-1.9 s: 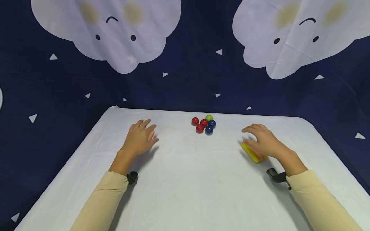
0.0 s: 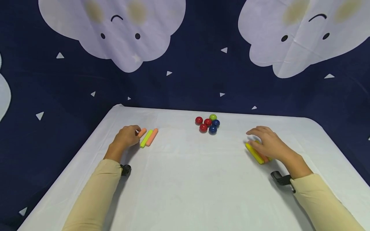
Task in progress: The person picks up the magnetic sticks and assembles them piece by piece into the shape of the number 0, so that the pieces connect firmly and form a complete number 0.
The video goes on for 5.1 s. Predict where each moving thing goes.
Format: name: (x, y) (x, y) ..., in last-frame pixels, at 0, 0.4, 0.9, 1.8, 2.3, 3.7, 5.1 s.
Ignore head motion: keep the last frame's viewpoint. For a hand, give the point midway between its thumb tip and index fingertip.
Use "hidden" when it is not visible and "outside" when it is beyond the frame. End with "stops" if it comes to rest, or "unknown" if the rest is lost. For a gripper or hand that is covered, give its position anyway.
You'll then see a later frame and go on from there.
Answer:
salmon-pink magnetic stick: (140, 134) (139, 134) (157, 128) (198, 139) (200, 141) (199, 141) (202, 138)
blue magnetic ball: (213, 130) (213, 130) (213, 130) (213, 130) (213, 130) (219, 138) (219, 139)
left hand: (139, 134) (138, 133) (156, 129) (198, 141) (200, 142) (198, 142) (200, 138)
right hand: (250, 139) (250, 138) (247, 139) (236, 137) (220, 132) (219, 138) (219, 139)

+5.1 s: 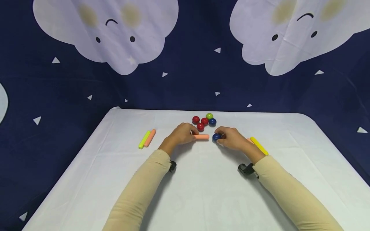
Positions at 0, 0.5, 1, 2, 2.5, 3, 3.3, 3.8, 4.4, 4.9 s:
red magnetic ball: (200, 127) (200, 127) (200, 127) (200, 127) (197, 129) (192, 131) (184, 133) (180, 133) (182, 135) (185, 136)
left hand: (198, 137) (200, 139) (200, 138) (200, 129) (196, 126) (193, 130) (186, 132) (182, 133) (184, 135) (188, 136)

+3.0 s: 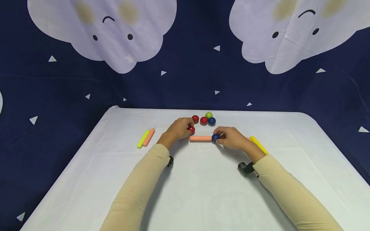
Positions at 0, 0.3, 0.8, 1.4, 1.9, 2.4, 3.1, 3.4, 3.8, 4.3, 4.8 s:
red magnetic ball: (191, 130) (183, 132) (179, 133) (181, 134) stops
left hand: (192, 130) (185, 132) (181, 132) (183, 134) (187, 136) (187, 136) (184, 134) (178, 129) (170, 126) (150, 126) (145, 132)

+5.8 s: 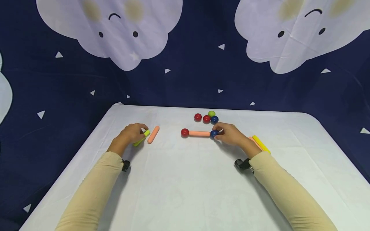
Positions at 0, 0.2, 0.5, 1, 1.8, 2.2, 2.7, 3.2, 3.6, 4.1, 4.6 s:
lime-green magnetic stick: (142, 139) (141, 139) (139, 139) (155, 138) (183, 143) stops
left hand: (146, 133) (146, 134) (145, 132) (158, 131) (185, 137) (184, 138) (184, 139) (182, 134) (186, 131) stops

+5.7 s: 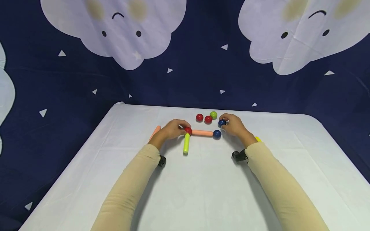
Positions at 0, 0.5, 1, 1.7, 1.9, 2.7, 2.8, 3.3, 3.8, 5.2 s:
blue magnetic ball: (222, 123) (223, 124) (219, 127) (195, 162) (192, 162) (186, 158) (186, 158) (187, 158) stops
right hand: (222, 122) (223, 123) (218, 128) (195, 162) (192, 163) (185, 160) (185, 160) (186, 159) (186, 158) (217, 137)

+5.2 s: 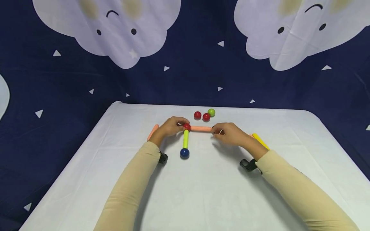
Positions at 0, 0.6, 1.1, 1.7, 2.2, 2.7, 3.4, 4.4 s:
yellow magnetic stick: (252, 146) (252, 146) (252, 146) (245, 147) (243, 149) (243, 149) hidden (245, 150)
left hand: (188, 126) (187, 126) (187, 125) (185, 145) (187, 154) (186, 154) (173, 144) (159, 128)
right hand: (214, 135) (244, 135) (250, 143) (243, 147) (241, 149) (241, 149) (214, 133) (187, 127)

